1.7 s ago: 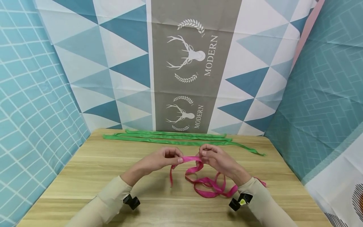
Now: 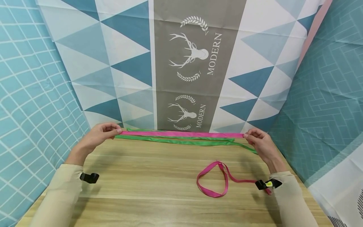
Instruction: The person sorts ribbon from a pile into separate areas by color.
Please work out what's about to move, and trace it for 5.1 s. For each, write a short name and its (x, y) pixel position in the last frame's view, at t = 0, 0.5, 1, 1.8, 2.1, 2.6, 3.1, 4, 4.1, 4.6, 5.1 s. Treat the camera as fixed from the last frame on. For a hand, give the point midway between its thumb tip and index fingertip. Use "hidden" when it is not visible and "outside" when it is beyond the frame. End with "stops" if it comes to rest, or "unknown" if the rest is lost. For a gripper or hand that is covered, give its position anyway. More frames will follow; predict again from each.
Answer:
pink satin ribbon: (181, 134) (176, 141) (174, 152) stops
pink satin ribbon: (217, 179) (217, 179) (217, 179) (217, 179) (217, 179) (217, 185) (213, 187) (211, 183) (206, 181) (193, 167) (185, 151)
left hand: (116, 132) (109, 134) (106, 147) (105, 134) (120, 129) (150, 147) (165, 164) (194, 179) (192, 177) (172, 166) (143, 151)
right hand: (244, 137) (239, 147) (237, 157) (244, 147) (232, 153) (218, 167) (212, 164) (208, 162) (211, 161) (222, 159) (234, 153)

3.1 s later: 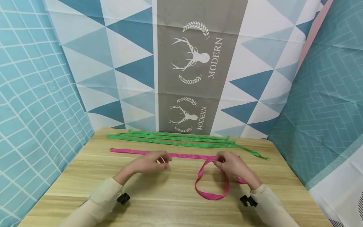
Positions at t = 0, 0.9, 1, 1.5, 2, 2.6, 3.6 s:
pink satin ribbon: (214, 180) (210, 176) (207, 173) (193, 161) (188, 150) (184, 144) (176, 156)
left hand: (167, 165) (195, 179) (193, 177) (174, 166) (145, 151) (120, 142) (106, 154)
right hand: (213, 165) (208, 163) (211, 161) (223, 160) (234, 154) (240, 153) (240, 162)

